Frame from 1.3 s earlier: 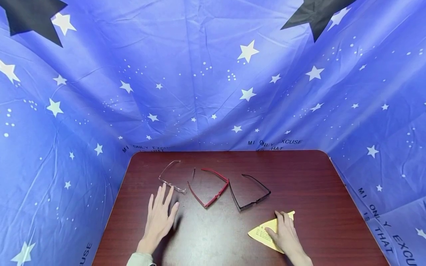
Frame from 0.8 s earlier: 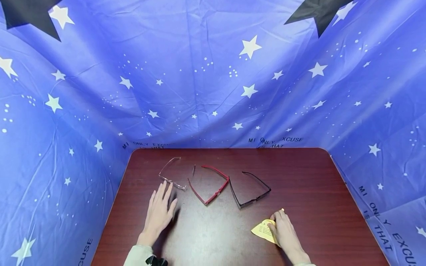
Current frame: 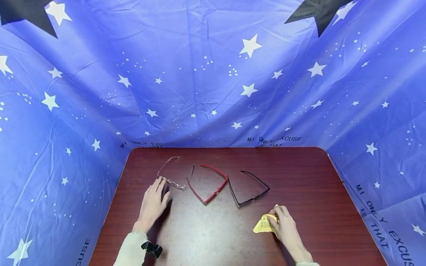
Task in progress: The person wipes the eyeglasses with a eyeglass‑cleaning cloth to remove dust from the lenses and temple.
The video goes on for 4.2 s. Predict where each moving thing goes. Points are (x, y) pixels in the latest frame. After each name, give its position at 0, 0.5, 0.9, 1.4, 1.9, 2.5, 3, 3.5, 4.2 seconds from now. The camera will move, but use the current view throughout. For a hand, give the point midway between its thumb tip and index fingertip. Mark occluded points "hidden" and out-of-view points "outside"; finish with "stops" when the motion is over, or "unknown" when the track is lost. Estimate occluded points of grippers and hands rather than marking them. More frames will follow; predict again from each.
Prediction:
thin metal-framed eyeglasses: (172, 181) (172, 181) (172, 181) (172, 181) (172, 183) (174, 184) (176, 183) (180, 178) (209, 182)
yellow cleaning cloth: (268, 223) (268, 219) (268, 219) (268, 220) (267, 219) (268, 219) (264, 218) (258, 209) (245, 198)
left hand: (171, 186) (166, 180) (163, 180) (163, 180) (161, 182) (165, 189) (166, 191) (173, 192) (201, 199)
right hand: (275, 218) (276, 216) (275, 216) (275, 217) (275, 215) (273, 214) (272, 209) (267, 201) (254, 189)

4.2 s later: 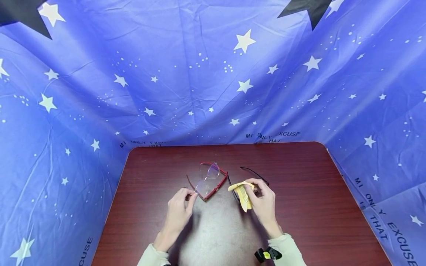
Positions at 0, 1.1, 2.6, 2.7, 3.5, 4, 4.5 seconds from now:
thin metal-framed eyeglasses: (207, 179) (226, 173) stops
yellow cleaning cloth: (243, 194) (229, 187) (229, 182) stops
left hand: (200, 196) (221, 191) stops
right hand: (252, 185) (229, 182) (229, 181) (228, 183) (225, 189) (230, 183) (227, 187)

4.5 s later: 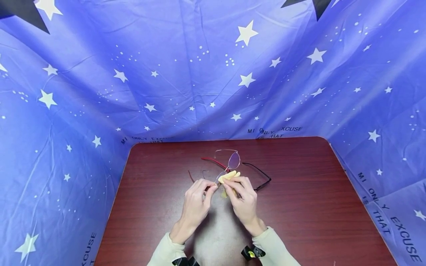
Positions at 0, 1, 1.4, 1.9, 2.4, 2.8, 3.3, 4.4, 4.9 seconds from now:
yellow cleaning cloth: (229, 180) (234, 182) (241, 170) (236, 170) (242, 164) (236, 171) (239, 169) (242, 170) (236, 176)
right hand: (229, 183) (242, 172) (255, 160) (241, 167) (246, 162) (240, 170) (243, 170) (247, 168) (241, 175)

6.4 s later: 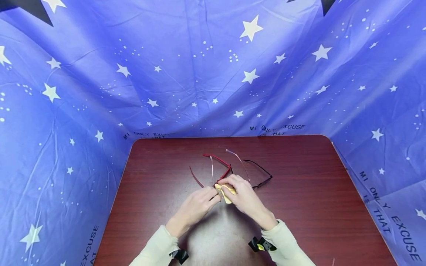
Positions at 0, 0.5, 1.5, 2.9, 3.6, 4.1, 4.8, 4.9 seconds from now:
yellow cleaning cloth: (227, 193) (228, 200) (230, 201) (228, 201) (228, 199) (230, 203) stops
right hand: (226, 187) (225, 194) (229, 193) (227, 194) (229, 195) (226, 195) (229, 197) (229, 197)

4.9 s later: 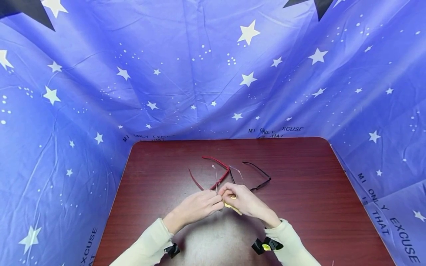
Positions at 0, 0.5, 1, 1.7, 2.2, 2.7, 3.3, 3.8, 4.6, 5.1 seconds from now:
yellow cleaning cloth: (231, 205) (231, 202) (236, 187) (232, 198) stops
right hand: (227, 199) (229, 195) (240, 182) (237, 193) (242, 194) (239, 195) stops

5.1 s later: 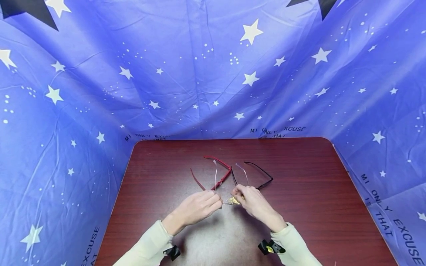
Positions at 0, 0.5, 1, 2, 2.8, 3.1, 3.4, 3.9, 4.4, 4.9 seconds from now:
thin metal-framed eyeglasses: (231, 199) (228, 199) (224, 190) (220, 176) (218, 177) (217, 177) (215, 176) (216, 175) (215, 175) (213, 173)
yellow cleaning cloth: (235, 200) (240, 193) (251, 185) (231, 194) (229, 194) (224, 196) (224, 195) (227, 192) (226, 193) (234, 188)
left hand: (224, 206) (222, 204) (217, 195) (214, 191) stops
right hand: (240, 197) (245, 191) (257, 179) (237, 189) (234, 191) (227, 191) (228, 191) (232, 190) (231, 192) (240, 188)

